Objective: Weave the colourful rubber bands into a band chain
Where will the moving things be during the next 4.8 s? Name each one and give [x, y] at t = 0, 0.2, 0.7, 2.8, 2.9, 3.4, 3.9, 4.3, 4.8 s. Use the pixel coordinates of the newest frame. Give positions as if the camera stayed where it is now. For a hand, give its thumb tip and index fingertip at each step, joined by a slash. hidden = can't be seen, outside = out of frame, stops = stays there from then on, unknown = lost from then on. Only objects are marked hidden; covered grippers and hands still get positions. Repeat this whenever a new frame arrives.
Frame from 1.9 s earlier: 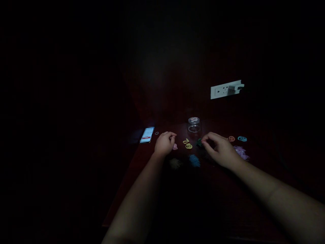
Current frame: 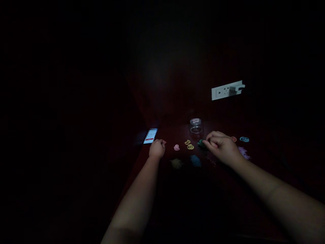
clear plastic jar: [197, 130] [197, 130] [197, 130] [165, 140] [164, 140] [162, 143] [162, 145] [159, 148] [161, 140]
clear jar lid: [196, 121] [196, 121] [196, 121] [166, 131] [165, 131] [165, 134] [163, 137] [163, 141] [167, 133]
pale grey rubber band: [161, 144] [161, 146] [162, 154] hidden hidden hidden hidden hidden hidden
left hand: [163, 144]/[165, 143] [162, 150]/[165, 150] [161, 161]/[166, 154] [176, 146]/[165, 131] [175, 145]/[165, 131] [170, 153]/[165, 132] [155, 141]/[171, 137] [153, 135]/[174, 142] [169, 150]/[160, 128]
right hand: [204, 141]/[218, 150] [205, 139]/[218, 149] [246, 132]/[249, 137] [158, 133]/[171, 131] [157, 133]/[170, 132] [164, 141]/[164, 135] [169, 143]/[159, 135] [172, 146]/[159, 139] [172, 140]/[164, 130]

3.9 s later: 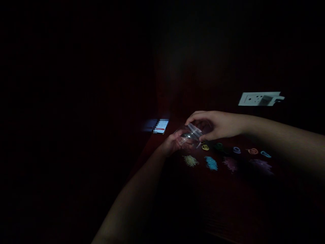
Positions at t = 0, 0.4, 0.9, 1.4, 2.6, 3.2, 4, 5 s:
clear plastic jar: [188, 138] [183, 141] [187, 133] [183, 133] [168, 126] [166, 126] [168, 127] [169, 126]
clear jar lid: [194, 130] [194, 135] [197, 127] [199, 126] [209, 133] stops
left hand: [179, 133]/[191, 132] [175, 126]/[193, 139] [193, 146]/[182, 121] [178, 127]/[181, 128] [175, 133]/[161, 121] [172, 133]/[159, 120] [173, 134]/[161, 120] [175, 134]/[163, 121]
right hand: [199, 139]/[186, 127] [200, 142]/[186, 132] [200, 136]/[190, 123] [203, 134]/[193, 121] [207, 134]/[211, 128] [183, 147]/[181, 142] [183, 144]/[184, 145] [182, 142]/[183, 143]

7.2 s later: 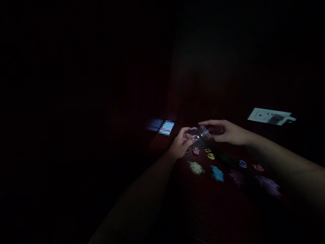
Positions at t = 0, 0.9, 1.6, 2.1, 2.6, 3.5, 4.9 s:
clear plastic jar: [196, 137] [194, 137] [198, 137] [200, 138] [199, 137] [197, 137] [228, 167]
clear jar lid: [205, 133] [204, 133] [205, 129] [207, 128] [206, 128] [206, 128] [266, 180]
left hand: [194, 138]/[192, 130] [187, 130]/[194, 132] [198, 139]/[194, 127] [188, 126]/[207, 138] [209, 150]/[198, 125] [207, 149]/[193, 123] [234, 162]/[227, 150]
right hand: [208, 139]/[198, 125] [206, 140]/[198, 128] [204, 132]/[202, 129] [205, 135]/[202, 129] [198, 122]/[202, 132] [199, 132]/[201, 125] [241, 187]/[239, 171]

